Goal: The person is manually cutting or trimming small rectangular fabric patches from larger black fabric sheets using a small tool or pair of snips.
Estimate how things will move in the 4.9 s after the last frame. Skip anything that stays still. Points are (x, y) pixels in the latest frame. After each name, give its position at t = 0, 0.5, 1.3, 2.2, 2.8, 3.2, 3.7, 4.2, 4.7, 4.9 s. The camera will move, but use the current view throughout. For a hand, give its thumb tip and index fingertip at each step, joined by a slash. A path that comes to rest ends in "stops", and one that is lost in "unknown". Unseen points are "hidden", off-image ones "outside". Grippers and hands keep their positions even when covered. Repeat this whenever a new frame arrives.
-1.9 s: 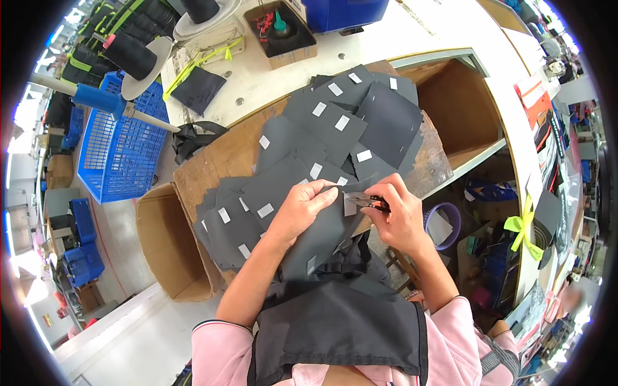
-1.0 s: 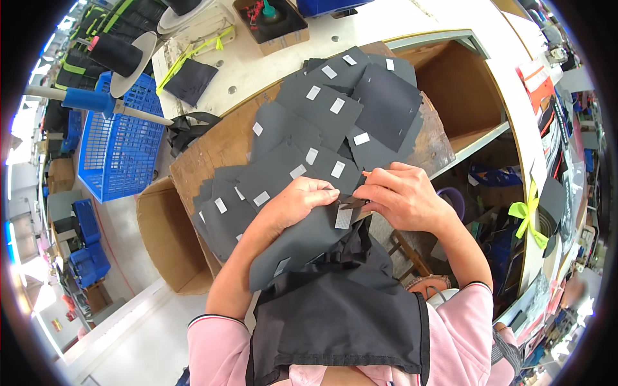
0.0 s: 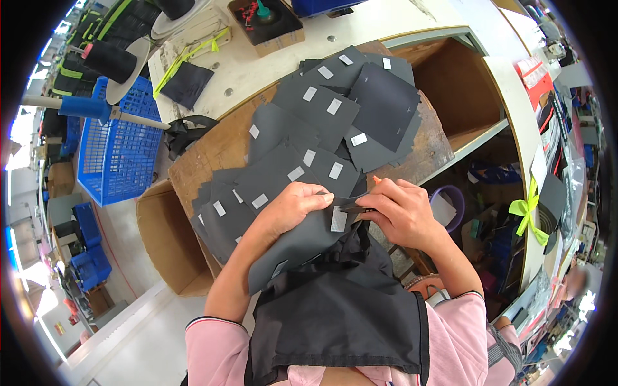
thread snips with orange cord: (359, 208) (353, 210) (372, 189) (343, 201) (359, 175) (353, 183) (346, 206) (346, 209) (336, 209) (344, 214)
black fabric panel with patches: (302, 241) (302, 240) (312, 230) (301, 211) (289, 192) (327, 217) (297, 216) (301, 216) (295, 227) (296, 227)
left hand: (330, 198)/(334, 208) (326, 194)/(331, 206) (315, 195)/(323, 201) (298, 209)/(306, 189) (228, 196)/(246, 166) (312, 201)/(314, 192) (303, 187)/(307, 197) (305, 189)/(310, 196) (305, 199)/(308, 206) (306, 196)/(308, 203)
right hand: (366, 216)/(366, 201) (358, 216)/(358, 202) (355, 197)/(365, 193) (336, 204)/(336, 192) (342, 190)/(332, 176) (342, 198)/(337, 181) (341, 212)/(343, 194) (342, 214)/(347, 197) (343, 217)/(344, 202) (348, 220)/(348, 206)

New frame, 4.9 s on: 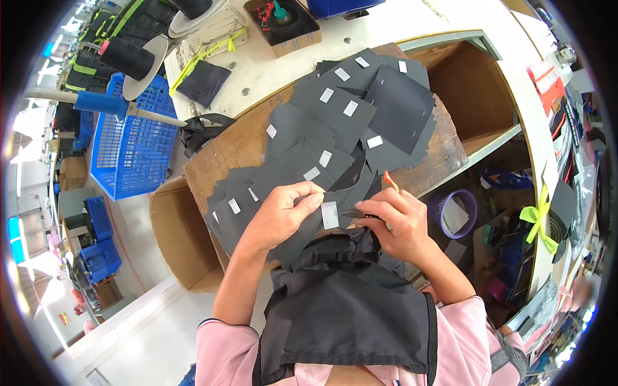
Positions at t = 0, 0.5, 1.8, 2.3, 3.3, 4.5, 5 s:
thread snips with orange cord: (359, 214) (366, 210) (386, 204) (371, 191) (360, 212) (319, 233) (350, 217)
black fabric panel with patches: (311, 226) (313, 225) (320, 228) (347, 228) (321, 235) (254, 218) (230, 216)
black fabric panel with patches: (286, 171) (286, 171) (286, 171) (286, 171) (286, 171) (290, 193) (292, 205)
left hand: (322, 195)/(324, 203) (322, 197)/(324, 205) (327, 209)/(329, 214) (339, 218)/(340, 195) (337, 223)/(338, 214) (241, 197)/(231, 188) (253, 200)/(269, 197)
right hand: (362, 220)/(363, 207) (363, 215)/(366, 201) (373, 213)/(373, 192) (353, 209)/(357, 208) (370, 217)/(365, 201) (324, 228)/(311, 210) (342, 217)/(335, 207)

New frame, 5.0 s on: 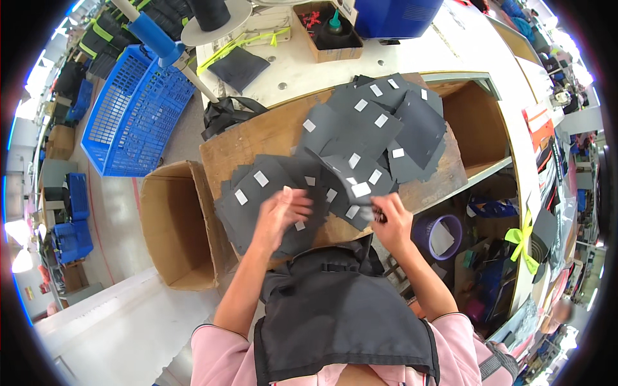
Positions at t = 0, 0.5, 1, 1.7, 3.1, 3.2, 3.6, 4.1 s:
thread snips with orange cord: (378, 214) (372, 206) (384, 230) (385, 240) (391, 231) (377, 232) (368, 228) (394, 220)
black fabric panel with patches: (346, 188) (346, 236) (350, 249) (352, 257) (350, 227) (353, 226) (356, 224) (354, 213)
left hand: (285, 187)/(296, 189) (348, 223)/(348, 213) (362, 233)/(364, 218) (363, 240)/(359, 230) (347, 241)/(349, 221) (349, 240)/(351, 220) (352, 241)/(350, 222) (349, 215)/(345, 193)
right hand: (368, 215)/(366, 203) (372, 205)/(365, 189) (382, 235)/(389, 220) (383, 240)/(391, 229) (377, 233)/(383, 219) (373, 234)/(377, 217) (373, 235)/(378, 225) (379, 223)/(377, 218)

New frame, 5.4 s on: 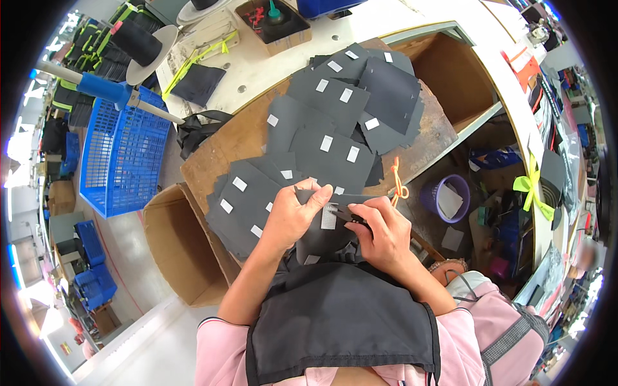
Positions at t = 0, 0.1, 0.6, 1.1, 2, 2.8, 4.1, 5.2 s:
thread snips with orange cord: (351, 217) (351, 216) (354, 216) (350, 218) (365, 191) (362, 213) (354, 143) (357, 200)
black fabric panel with patches: (323, 230) (323, 230) (321, 230) (321, 230) (341, 227) (325, 230) (258, 204) (249, 204)
black fabric panel with patches: (331, 165) (331, 165) (331, 165) (331, 165) (331, 165) (331, 165) (336, 168) (315, 206)
left hand: (331, 186)/(324, 204) (331, 187)/(324, 204) (328, 186)/(322, 203) (329, 188)/(323, 204) (342, 218)/(340, 197) (339, 219)/(340, 209) (254, 187)/(241, 162) (326, 194)/(332, 174)
right hand: (350, 224)/(354, 208) (350, 222)/(355, 207) (353, 224)/(357, 210) (352, 225)/(355, 211) (348, 206)/(349, 207) (368, 222)/(369, 206) (353, 153)/(363, 143) (357, 205)/(358, 189)

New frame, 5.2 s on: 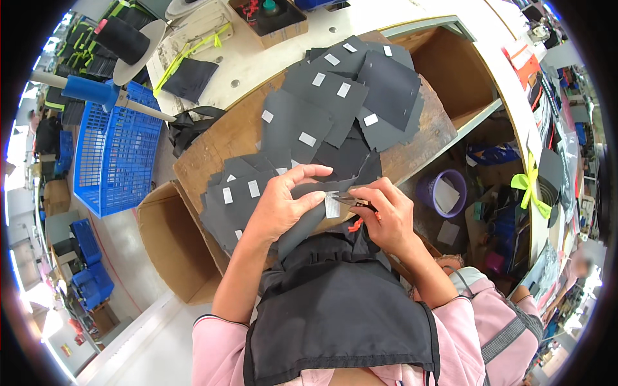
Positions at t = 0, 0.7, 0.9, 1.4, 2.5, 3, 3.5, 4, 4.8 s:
thread snips with orange cord: (355, 202) (353, 210) (368, 211) (386, 203) (362, 233) (367, 236) (361, 235) (365, 237) (348, 207)
black fabric panel with patches: (314, 212) (314, 223) (313, 224) (334, 225) (318, 246) (318, 246) (316, 245) (315, 245) (318, 197)
left hand: (324, 196)/(330, 175) (324, 203)/(332, 175) (323, 207)/(331, 177) (307, 212)/(320, 190) (340, 220)/(338, 227) (343, 222)/(337, 227) (342, 222)/(336, 227) (341, 221)/(335, 227) (305, 170)/(311, 174)
right hand: (355, 206)/(357, 191) (359, 214)/(359, 201) (362, 215)/(365, 201) (367, 215)/(375, 205) (366, 240)/(366, 224) (373, 243)/(373, 228) (367, 242)/(367, 227) (369, 242)/(370, 229) (343, 193)/(342, 202)

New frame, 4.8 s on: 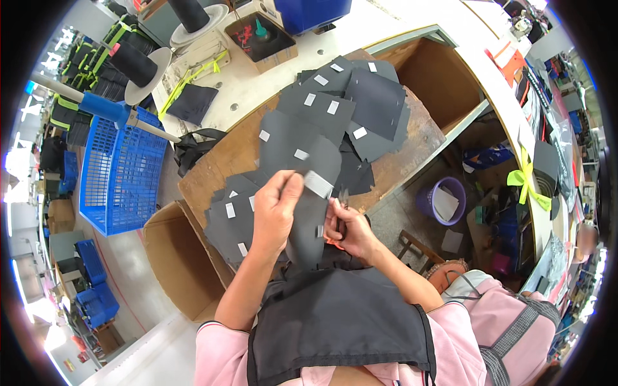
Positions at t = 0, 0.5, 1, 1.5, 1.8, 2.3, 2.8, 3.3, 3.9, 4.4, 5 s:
thread snips with orange cord: (342, 214) (352, 192) (348, 204) (356, 210) (358, 212) (364, 208) (366, 212) (365, 214) (382, 189) (349, 184) (300, 145)
black fabric panel with patches: (311, 205) (333, 225) (313, 221) (315, 226) (313, 226) (337, 232) (334, 225) (337, 226) (326, 196) (258, 216) (260, 215)
black fabric panel with patches: (289, 143) (289, 143) (289, 143) (289, 143) (289, 143) (289, 143) (289, 143) (289, 143) (289, 143) (289, 143) (263, 144)
left hand: (297, 178)/(303, 182) (320, 203)/(318, 188) (311, 198)/(318, 202) (317, 205)/(320, 208) (318, 208)/(319, 211) (311, 197)/(320, 197) (322, 202)/(325, 204) (323, 212)/(328, 208) (314, 219)/(313, 211) (237, 210)/(217, 196) (250, 220)/(229, 204)
right hand: (336, 201)/(336, 210) (336, 198)/(335, 190) (344, 211)/(349, 194) (355, 215)/(357, 199) (357, 216)/(359, 203) (350, 218)/(352, 203) (353, 212)/(360, 196) (355, 220)/(358, 206) (379, 196)/(382, 185) (337, 182)/(336, 176) (294, 151)/(299, 154)

